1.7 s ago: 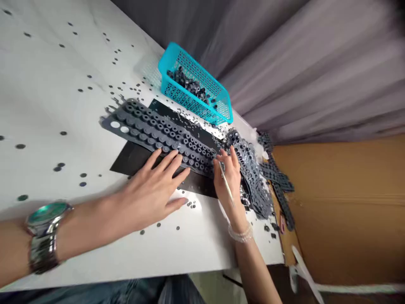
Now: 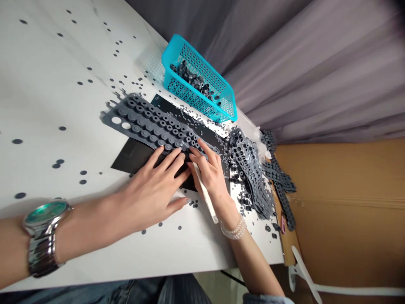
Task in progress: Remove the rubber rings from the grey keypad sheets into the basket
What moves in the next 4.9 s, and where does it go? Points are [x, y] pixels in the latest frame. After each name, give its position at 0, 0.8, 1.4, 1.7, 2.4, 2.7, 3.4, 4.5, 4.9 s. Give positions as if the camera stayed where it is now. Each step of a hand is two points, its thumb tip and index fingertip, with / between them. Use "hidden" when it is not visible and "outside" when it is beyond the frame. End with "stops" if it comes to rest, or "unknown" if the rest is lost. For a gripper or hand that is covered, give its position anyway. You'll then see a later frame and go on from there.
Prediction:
white pen-shaped tool: [205, 193] [211, 192] [212, 193] [209, 195] [210, 194] [200, 187] [211, 206] [204, 208] [199, 203]
right hand: [192, 164]/[186, 161] [194, 166]/[188, 162] [197, 163]/[193, 159] [193, 166]/[187, 161] [193, 166]/[188, 161] [201, 160]/[194, 153] [193, 173]/[188, 171] [191, 175]/[184, 170] [198, 170]/[191, 165]

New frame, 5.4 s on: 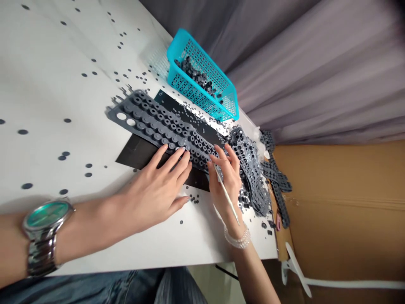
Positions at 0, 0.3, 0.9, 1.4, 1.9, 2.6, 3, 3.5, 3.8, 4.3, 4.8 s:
white pen-shaped tool: [226, 193] [211, 190] [197, 189] [214, 189] [205, 199] [201, 200] [218, 183] [205, 185] [203, 183] [214, 170] [206, 191]
left hand: [189, 191]/[190, 163] [186, 191]/[184, 164] [186, 192]/[185, 162] [186, 192]/[185, 161] [180, 192]/[182, 168] [178, 191]/[183, 172] [180, 191]/[185, 168] [180, 190]/[183, 170] [180, 190]/[184, 169] [182, 191]/[184, 167] [179, 192]/[183, 174]
right hand: [211, 164]/[207, 157] [193, 162]/[188, 158] [190, 159]/[182, 156] [198, 159]/[195, 154] [189, 168]/[183, 165] [188, 168]/[180, 164] [207, 154]/[202, 147] [187, 158]/[182, 154] [186, 156]/[180, 152] [198, 143]/[193, 137] [185, 166]/[180, 161]

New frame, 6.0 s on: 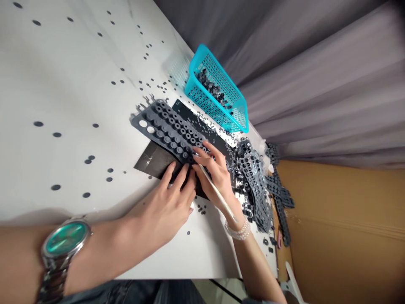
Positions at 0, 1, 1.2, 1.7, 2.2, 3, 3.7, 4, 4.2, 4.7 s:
white pen-shaped tool: [217, 193] [222, 183] [216, 187] [211, 189] [206, 186] [217, 207] [216, 190] [213, 200] [210, 198] [212, 170]
right hand: [198, 165]/[191, 161] [203, 157]/[197, 151] [195, 162]/[189, 157] [191, 162]/[183, 158] [189, 156]/[181, 153] [194, 175]/[187, 171] [193, 162]/[185, 156] [189, 170]/[184, 167] [188, 169]/[182, 165] [189, 140]/[179, 129]

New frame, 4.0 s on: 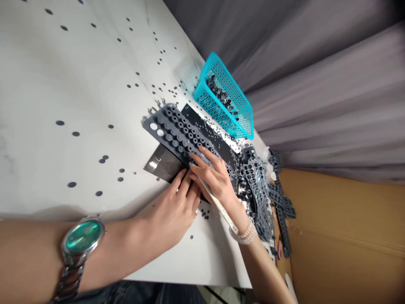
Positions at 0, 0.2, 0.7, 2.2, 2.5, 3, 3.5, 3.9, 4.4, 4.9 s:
white pen-shaped tool: [218, 205] [215, 204] [218, 176] [218, 200] [213, 201] [211, 174] [210, 193] [206, 192] [212, 170] [204, 187]
left hand: [192, 209]/[198, 187] [191, 210]/[197, 187] [193, 210]/[200, 186] [192, 212]/[200, 190] [191, 213]/[198, 192] [193, 212]/[199, 188] [194, 215]/[199, 190] [194, 215]/[199, 191] [192, 217]/[202, 191] [192, 218]/[197, 192]
right hand: [195, 174]/[190, 170] [194, 172]/[189, 169] [198, 144]/[189, 133] [195, 170]/[186, 165] [190, 169]/[183, 165] [189, 144]/[177, 132] [187, 166]/[180, 162] [184, 162]/[174, 160] [184, 140]/[172, 132] [180, 159]/[172, 156]

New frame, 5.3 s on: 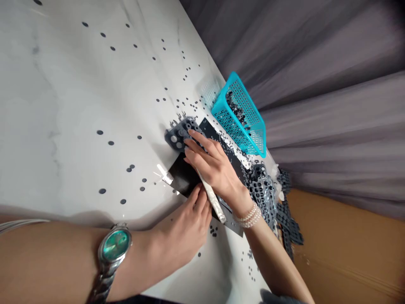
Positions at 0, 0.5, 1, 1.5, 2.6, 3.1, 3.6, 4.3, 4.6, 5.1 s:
white pen-shaped tool: [211, 196] [233, 186] [223, 202] [222, 172] [217, 194] [226, 171] [218, 191] [218, 166] [214, 183] [208, 184]
right hand: [192, 160]/[180, 158] [209, 157]/[202, 149] [203, 172]/[196, 166] [203, 141]/[194, 134] [199, 162]/[190, 157] [202, 143]/[192, 134] [195, 160]/[187, 156] [193, 137]/[184, 132] [190, 156]/[182, 151] [187, 151]/[177, 147]

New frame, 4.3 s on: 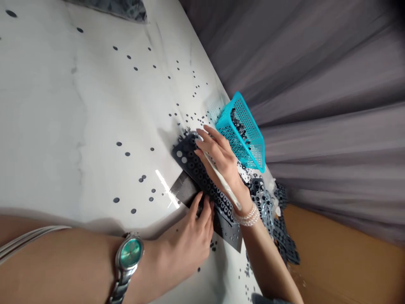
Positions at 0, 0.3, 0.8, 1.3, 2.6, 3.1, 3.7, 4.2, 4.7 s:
grey rubber keypad sheet: [204, 175] [204, 175] [204, 175] [204, 175] [234, 186] [285, 187] [265, 179] [224, 180] hidden
white pen-shaped tool: [222, 180] [217, 196] [211, 196] [230, 159] [283, 231] [368, 262] [310, 236] [276, 238] [289, 238]
left hand: [204, 243]/[212, 217] [203, 243]/[211, 217] [203, 242]/[210, 218] [203, 240]/[212, 214] [212, 133]/[214, 124] [245, 148]/[236, 137] [262, 137]/[251, 128] [240, 144]/[225, 139] unknown
right hand: [200, 150]/[192, 145] [195, 168]/[188, 163] [192, 163]/[184, 158] [210, 127]/[202, 116] [288, 213]/[289, 227] [381, 242]/[368, 257] [315, 225]/[314, 236] [273, 215]/[278, 226] [295, 222]/[269, 210]

